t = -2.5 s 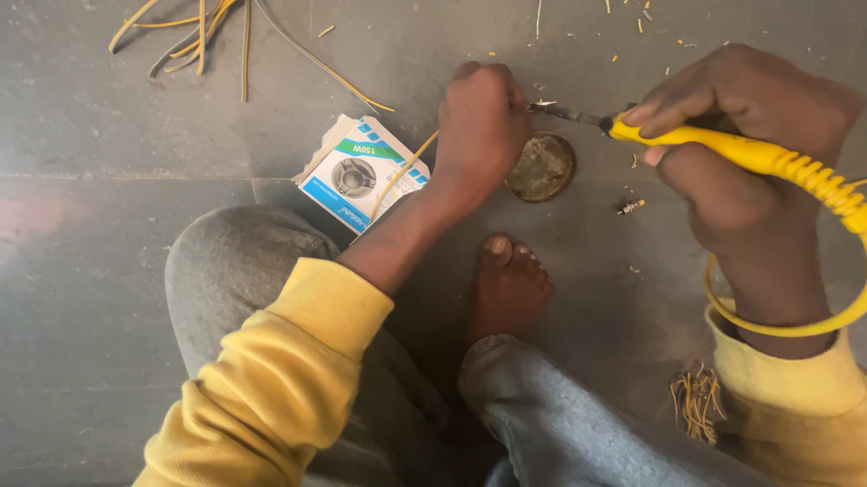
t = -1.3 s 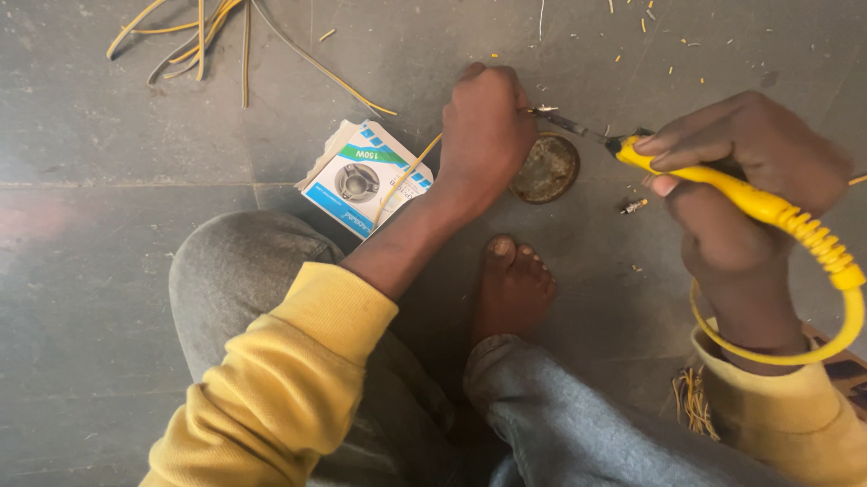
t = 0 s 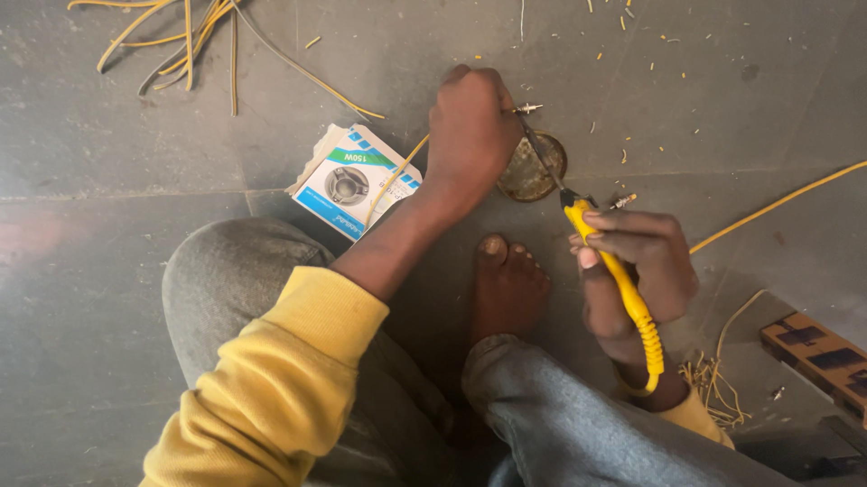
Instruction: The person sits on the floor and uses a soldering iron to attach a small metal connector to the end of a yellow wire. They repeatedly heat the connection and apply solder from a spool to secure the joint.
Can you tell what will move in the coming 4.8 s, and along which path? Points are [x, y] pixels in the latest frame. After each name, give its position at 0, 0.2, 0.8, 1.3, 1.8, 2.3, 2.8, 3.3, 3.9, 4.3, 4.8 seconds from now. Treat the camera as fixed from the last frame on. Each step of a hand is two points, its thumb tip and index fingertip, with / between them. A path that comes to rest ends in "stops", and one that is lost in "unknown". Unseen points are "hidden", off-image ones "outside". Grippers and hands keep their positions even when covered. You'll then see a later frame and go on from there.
yellow soldering iron: [596, 241] [588, 239] [603, 235] [600, 236] [616, 239] [649, 202] [636, 137] [635, 133] [664, 119] [656, 117] [652, 117]
right hand: [586, 237]/[594, 233] [578, 233]/[581, 229] [601, 243]/[607, 237] [586, 234]/[596, 227] [605, 233]/[618, 232] [669, 199]/[670, 195] [662, 134]/[664, 139] [660, 127]/[661, 131] [717, 120]/[705, 121] [706, 113]/[696, 112] [702, 115]/[692, 111]

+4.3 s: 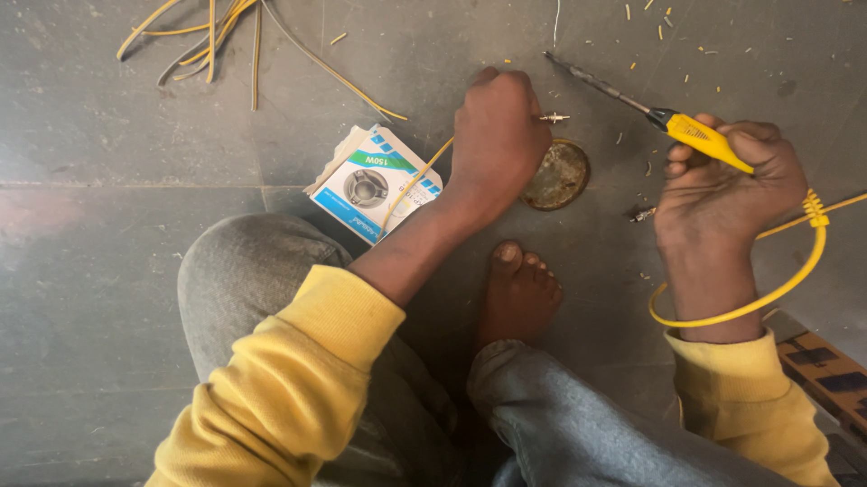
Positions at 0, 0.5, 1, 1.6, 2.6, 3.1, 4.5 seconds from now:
yellow soldering iron: [694, 134] [690, 134] [687, 135] [699, 145] [735, 180] [760, 193] [656, 159]
yellow wire with metal connector: [442, 150] [441, 150] [440, 153] [439, 155] [440, 166] [441, 158] [416, 141]
right hand: [748, 134]/[737, 133] [744, 136]/[733, 131] [746, 134]/[730, 132] [754, 146]/[744, 141] [779, 176]/[759, 183] [819, 209]/[798, 228] [539, 227]/[602, 151]

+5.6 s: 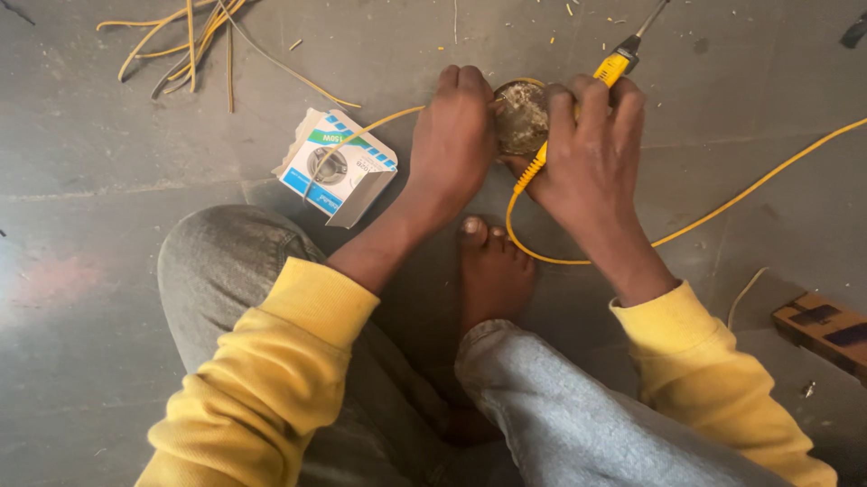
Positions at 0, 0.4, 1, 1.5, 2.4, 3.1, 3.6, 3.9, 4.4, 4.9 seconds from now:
yellow soldering iron: [606, 76] [604, 80] [622, 78] [642, 74] [677, 86] [577, 58] [581, 54] [574, 55] [574, 48] [741, 77]
yellow wire with metal connector: [400, 114] [415, 106] [426, 91] [420, 82] [411, 74] [399, 78] [402, 100] [397, 103] [393, 107] [391, 111]
round flux tin: [520, 118] [524, 122] [540, 124] [543, 110] [578, 120] hidden hidden hidden hidden [569, 110]
left hand: [484, 107]/[480, 93] [509, 98]/[495, 90] [530, 99]/[525, 90] [514, 88]/[508, 81] [504, 88]/[492, 85] [497, 105]/[489, 98] [493, 121]/[490, 106] [492, 107]/[489, 105] [492, 105]/[486, 104] [488, 109]/[480, 105]
right hand: [510, 150]/[559, 96] [513, 154]/[558, 105] [525, 150]/[567, 96] [526, 149]/[585, 89] [560, 164]/[628, 100] [527, 112]/[534, 107] [531, 104]/[540, 97] [528, 104]/[536, 94] [525, 99]/[523, 82] [713, 137]/[716, 109]

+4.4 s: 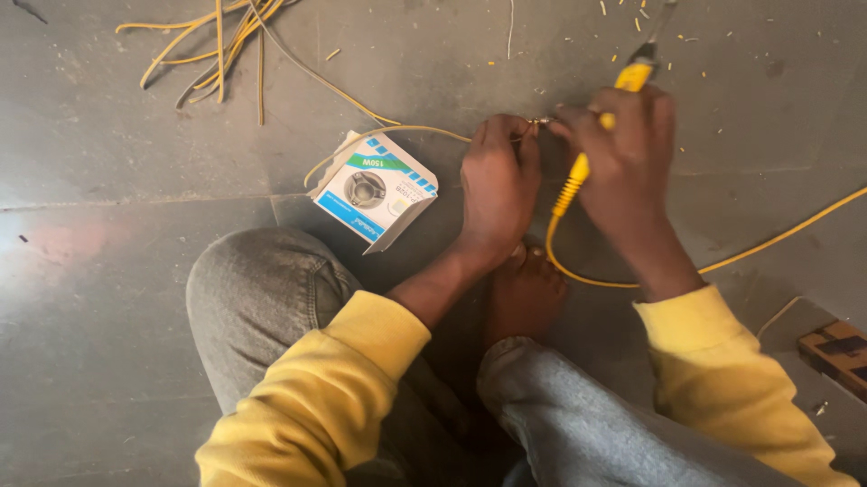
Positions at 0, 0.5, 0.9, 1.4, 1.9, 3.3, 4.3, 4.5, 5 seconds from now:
yellow soldering iron: [629, 82] [826, 149] [686, 160] [664, 153] [651, 181] [654, 196] [651, 202] [645, 215] [649, 225]
right hand: [567, 131]/[568, 114] [781, 206]/[793, 181] [699, 158]/[692, 156] [673, 137]/[667, 142] [635, 157]/[649, 164] [631, 177]/[651, 177] [635, 179]/[647, 188] [629, 194]/[641, 196] [633, 213]/[646, 212]

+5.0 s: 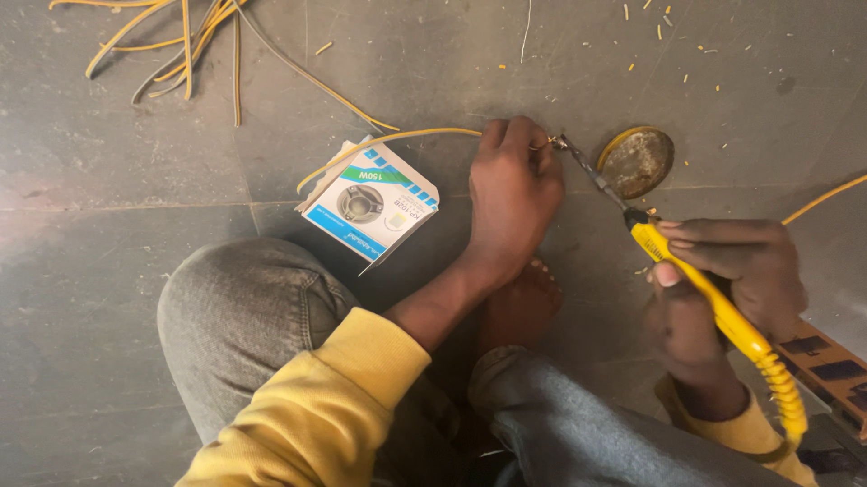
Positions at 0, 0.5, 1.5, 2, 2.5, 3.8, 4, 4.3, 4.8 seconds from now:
yellow soldering iron: [675, 261] [674, 261] [663, 269] [661, 271] [732, 210] [689, 103] [688, 101] [686, 102] [773, 167]
left hand: [537, 153]/[541, 147] [540, 154]/[542, 146] [543, 155]/[545, 147] [542, 156]/[547, 147] [543, 152]/[547, 146] [544, 148]/[545, 143] [543, 149]/[543, 143] [543, 147]/[545, 142] [528, 182]/[534, 154]
right hand: [660, 249]/[670, 244] [658, 238]/[672, 239] [655, 275]/[658, 250] [652, 267]/[662, 258] [782, 218]/[773, 205] [749, 89]/[728, 99] [746, 88]/[727, 99] [742, 86]/[727, 104] [841, 173]/[815, 184]

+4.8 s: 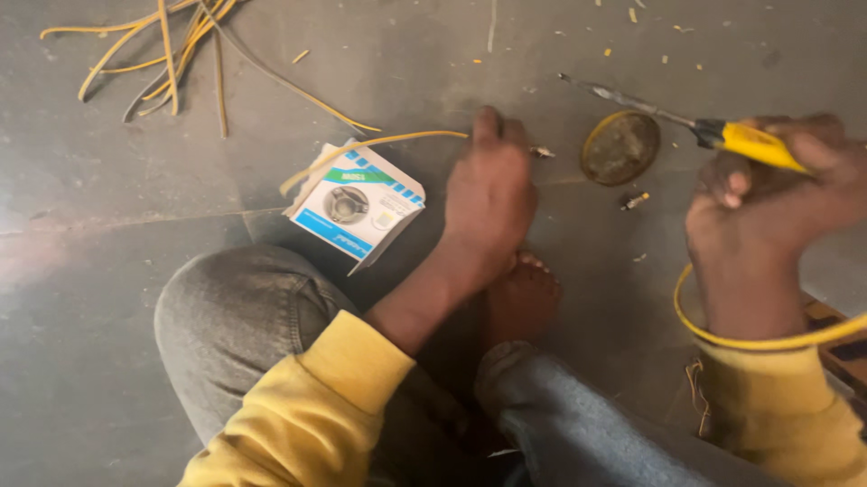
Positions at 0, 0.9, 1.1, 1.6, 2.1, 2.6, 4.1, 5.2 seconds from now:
yellow soldering iron: [745, 141] [638, 267] [632, 262] [621, 272] [620, 272] [620, 272] [617, 274] [624, 270]
left hand: [507, 173]/[511, 145] [509, 150]/[504, 143] stops
right hand: [812, 141]/[788, 154] [635, 273]/[649, 257] [633, 267]/[644, 252] [609, 274]/[619, 262] [608, 275]/[618, 262] [607, 274]/[619, 262] [607, 271]/[619, 261] [618, 268]/[629, 255]

